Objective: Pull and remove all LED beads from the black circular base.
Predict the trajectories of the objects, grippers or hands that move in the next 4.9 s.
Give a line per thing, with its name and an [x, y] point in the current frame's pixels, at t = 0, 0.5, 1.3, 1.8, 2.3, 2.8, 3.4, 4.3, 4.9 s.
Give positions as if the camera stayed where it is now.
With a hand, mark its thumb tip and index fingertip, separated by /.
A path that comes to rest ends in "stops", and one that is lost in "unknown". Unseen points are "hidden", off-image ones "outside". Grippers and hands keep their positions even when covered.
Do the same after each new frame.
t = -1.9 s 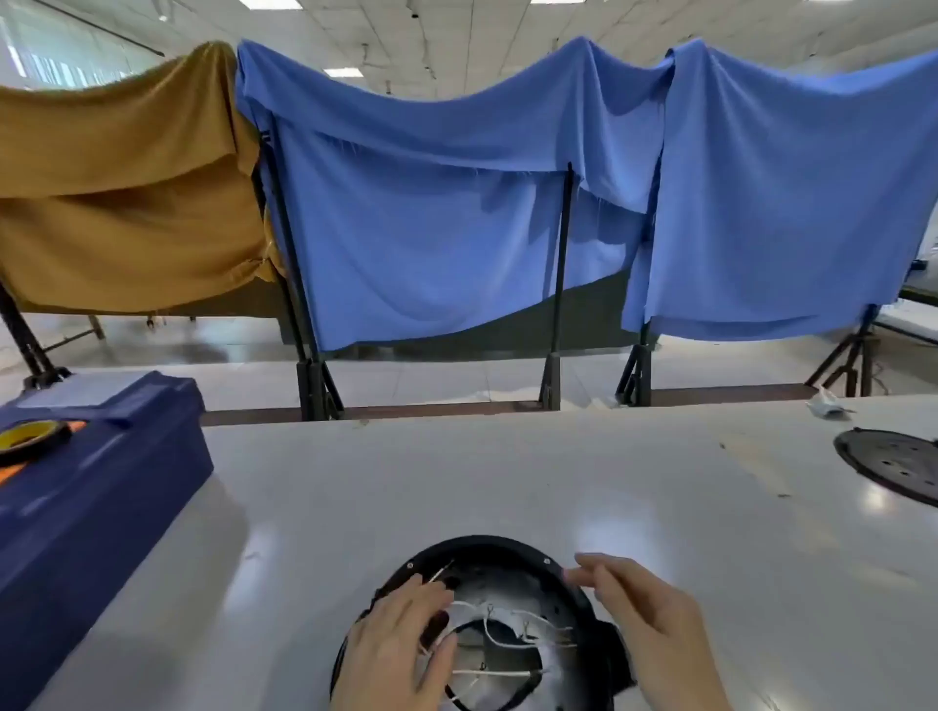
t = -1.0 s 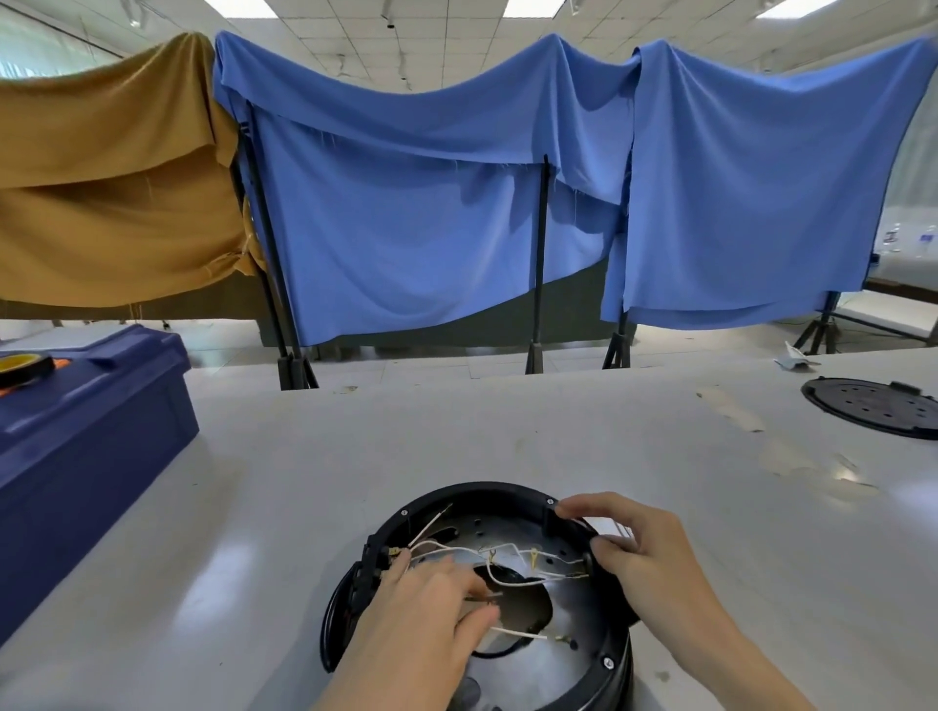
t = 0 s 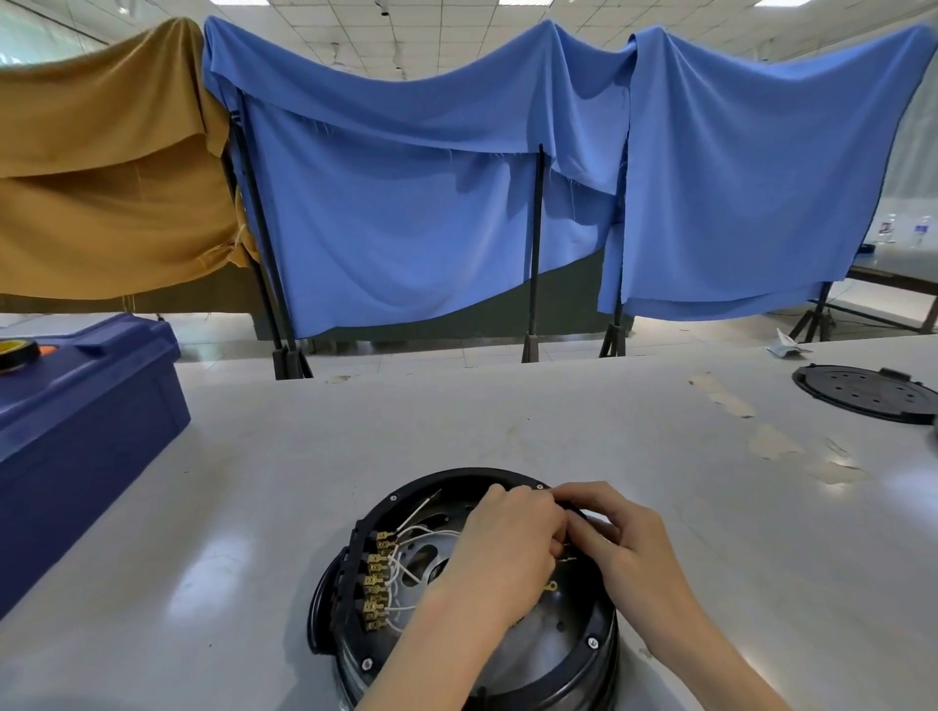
black circular base: [472, 594] [472, 603] [474, 628] [474, 635] [474, 634] [464, 640] stops
left hand: [542, 513]/[551, 529] [544, 516]/[548, 513] [539, 520]/[554, 517] [560, 526]/[556, 533] [566, 541]/[549, 556] [553, 549]/[532, 562] [555, 549]/[536, 566] [514, 549]/[513, 557] [507, 485]/[518, 509]

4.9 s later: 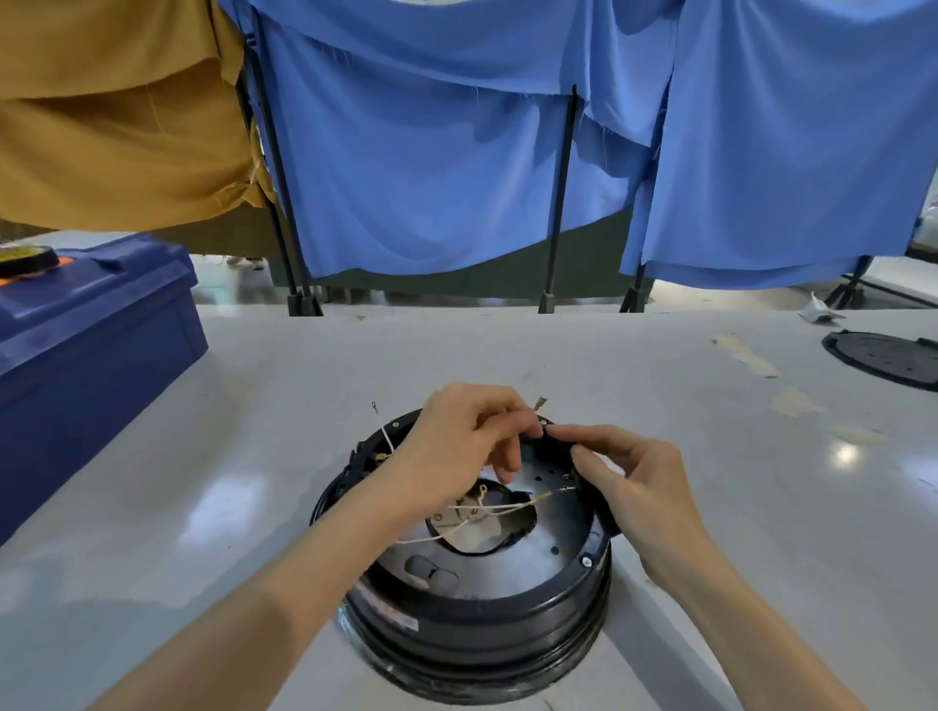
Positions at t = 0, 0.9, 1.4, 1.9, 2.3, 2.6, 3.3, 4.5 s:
short white LED bead wire: [528, 415] [636, 401] [618, 452] hidden hidden hidden hidden hidden
short white LED bead wire: [535, 498] [532, 503] [562, 491] [560, 499] [558, 498] [558, 499] [559, 500] [523, 423]
left hand: [525, 413]/[534, 437] [568, 493]/[539, 460] [573, 489]/[565, 492] [549, 494]/[551, 501] [527, 490]/[540, 500] [563, 486]/[551, 496] [535, 490]/[539, 511] [526, 389]/[548, 401]
right hand: [576, 449]/[553, 433] [673, 386]/[662, 405] [617, 447]/[620, 460] [558, 458]/[535, 434] [563, 460]/[538, 436] [563, 459]/[540, 433] [564, 462]/[540, 434] [570, 413]/[545, 417]

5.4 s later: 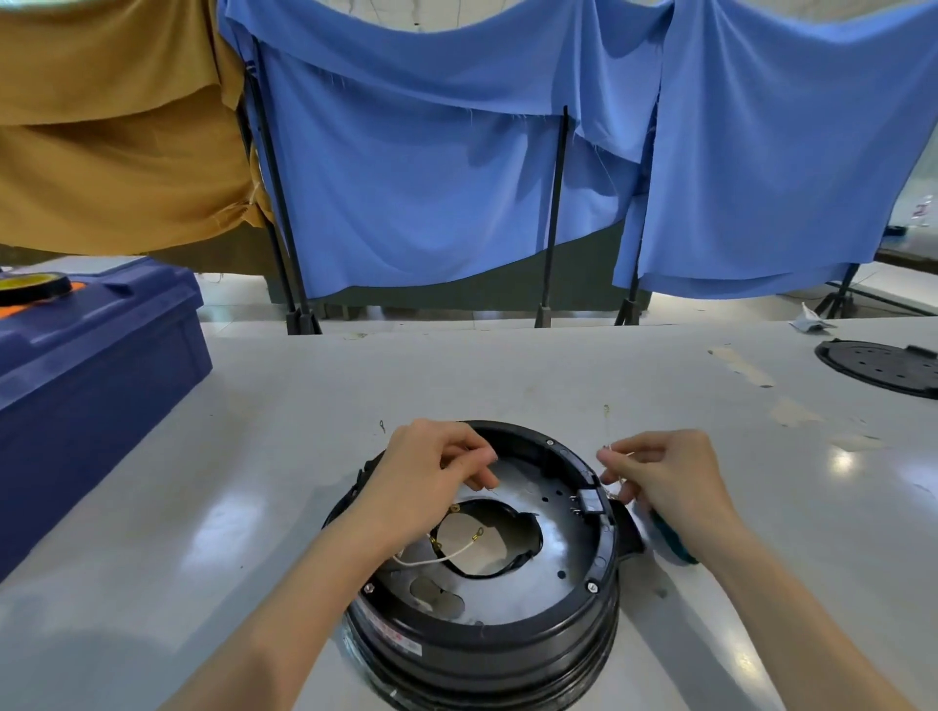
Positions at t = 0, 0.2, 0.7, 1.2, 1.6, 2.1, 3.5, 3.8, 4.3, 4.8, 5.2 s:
black circular base: [479, 566] [479, 566] [481, 571] [522, 597] [518, 605] [522, 596] [524, 602] stops
short white LED bead wire: [608, 447] [608, 469] hidden hidden hidden hidden hidden hidden hidden hidden hidden
short white LED bead wire: [403, 469] [403, 469] [403, 469] [403, 469] [403, 469] [403, 469] [403, 469] [403, 469] [403, 469] [399, 524] [403, 530]
left hand: [489, 451]/[498, 464] [490, 447]/[500, 462] [435, 419]/[448, 419] [412, 441]/[426, 438] [456, 434]/[474, 407] [431, 457]/[442, 404] [426, 464]/[450, 443] [425, 463]/[449, 442] [426, 462]/[450, 443] [430, 458]/[458, 475] [431, 466]/[458, 451]
right hand: [601, 457]/[606, 465] [605, 475]/[604, 466] [571, 480]/[552, 454] [583, 476]/[579, 467] [432, 477]/[473, 504] [439, 481]/[445, 497] [586, 476]/[600, 478] [536, 456]/[499, 437] [516, 438]/[489, 461] [423, 513]/[432, 498] [434, 498]/[420, 507]

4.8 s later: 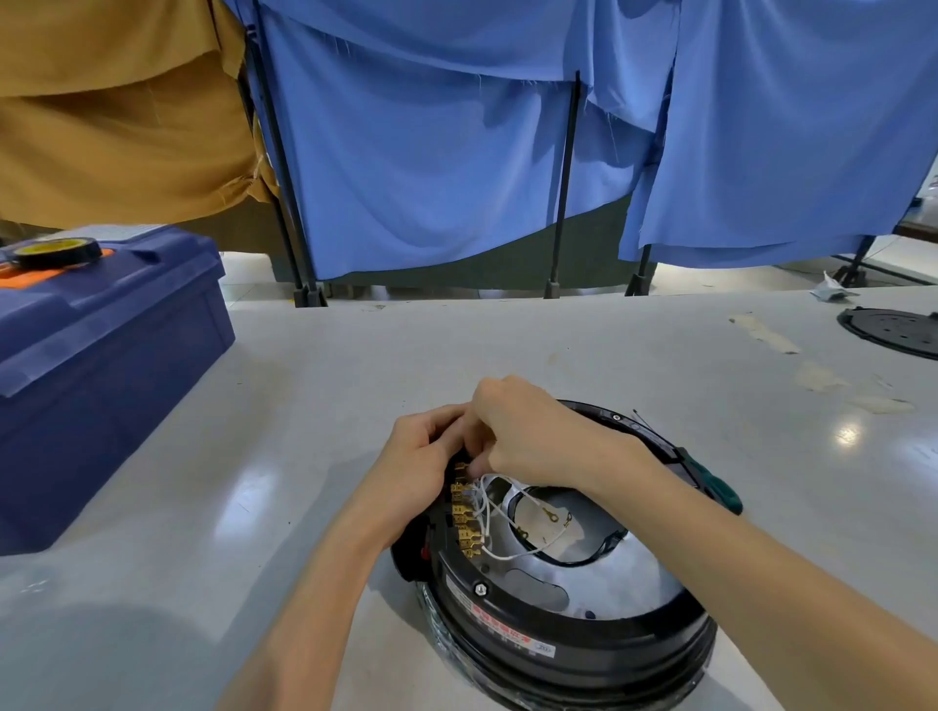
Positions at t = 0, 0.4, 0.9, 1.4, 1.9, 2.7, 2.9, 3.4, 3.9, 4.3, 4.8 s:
black circular base: [567, 554] [569, 556] [568, 556] [569, 566] [556, 568] [553, 574] stops
short white LED bead wire: [476, 465] [473, 471] [518, 423] [591, 403] [628, 429] hidden hidden hidden hidden hidden hidden
curved white LED bead wire: hidden hidden [506, 486] [506, 486] [506, 486] [472, 515] [473, 521] [470, 532] [472, 514] [475, 508] hidden
left hand: [473, 416]/[503, 432] [473, 424]/[501, 409] [472, 428]/[489, 406] [472, 441]/[485, 414] [465, 441]/[479, 417] [458, 441]/[481, 422] [455, 439]/[478, 422] [468, 465]/[482, 432] [470, 462]/[478, 424] [464, 465]/[477, 423] [460, 469]/[473, 425]
right hand: [467, 470]/[478, 454] [478, 456]/[464, 465] [517, 421]/[517, 436] [588, 400]/[587, 403] [625, 406]/[630, 412] [458, 485]/[454, 486] [453, 498]/[459, 503] [464, 511]/[463, 521] [469, 508]/[471, 492] [439, 534]/[448, 535] [460, 517]/[468, 527]

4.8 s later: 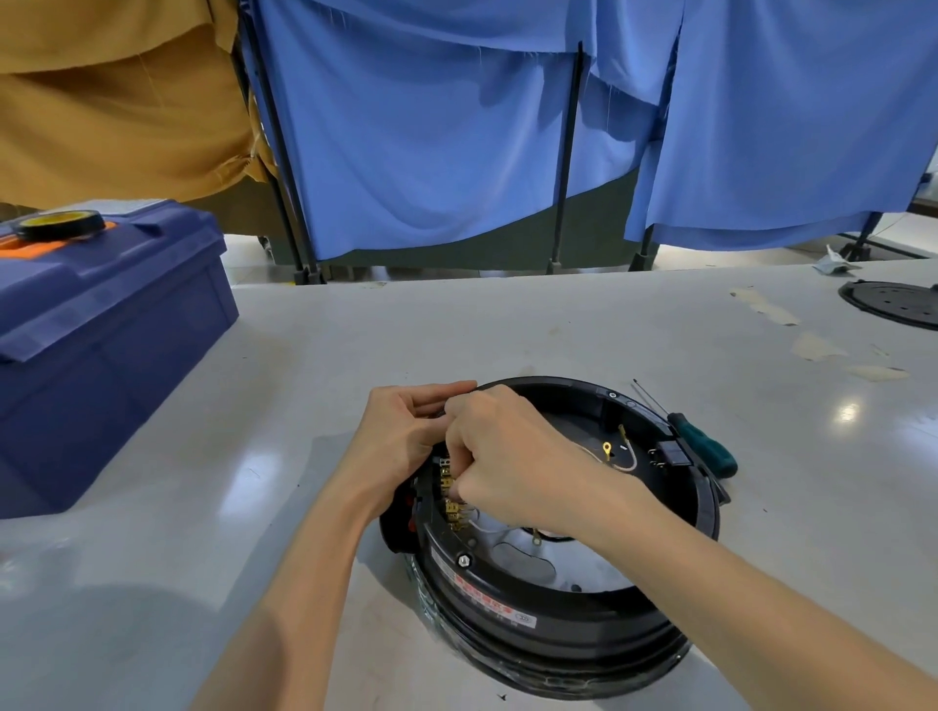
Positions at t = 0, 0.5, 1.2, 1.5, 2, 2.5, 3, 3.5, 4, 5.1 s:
black circular base: [558, 532] [558, 533] [557, 532] [557, 532] [510, 539] [509, 538] [533, 534] [552, 539] stops
curved white LED bead wire: hidden hidden [483, 476] [488, 467] [640, 362] [635, 399] stops
long white LED bead wire: [531, 427] [531, 427] [531, 427] [531, 427] [531, 427] [531, 427] [531, 427] [456, 459] stops
left hand: [463, 432]/[475, 390] [453, 427]/[461, 380] [455, 415]/[458, 389] [455, 417]/[461, 392] [429, 423]/[444, 403] [429, 423]/[445, 400] [443, 420]/[455, 397] [432, 398]/[477, 412] [450, 408]/[478, 408] [440, 410]/[456, 402]
right hand: [464, 475]/[472, 483] [468, 474]/[458, 477] [484, 480]/[500, 483] [467, 455]/[484, 461] [636, 353]/[629, 342] [658, 395]/[643, 371] [627, 339]/[613, 331] [453, 455]/[447, 442] [466, 441]/[454, 449] [456, 471]/[464, 482]

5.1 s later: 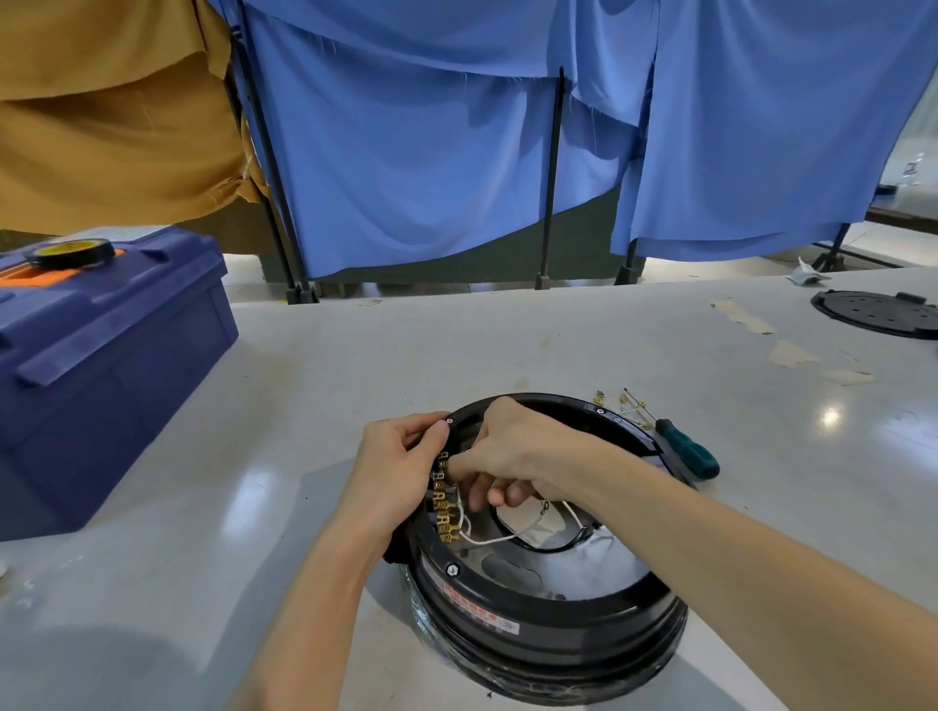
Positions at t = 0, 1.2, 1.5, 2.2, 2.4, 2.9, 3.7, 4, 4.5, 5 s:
long white LED bead wire: [457, 471] [455, 468] [455, 466] [467, 457] [468, 455] [471, 451] [475, 450] [470, 452] [465, 469] [483, 450]
right hand: [459, 478]/[467, 488] [457, 475]/[451, 487] [453, 478]/[451, 495] [454, 498]/[455, 503] [454, 491]/[453, 495] [454, 491]/[450, 494] [463, 473]/[461, 495] [451, 462]/[460, 484] [463, 461]/[461, 477] [477, 457]/[479, 470]

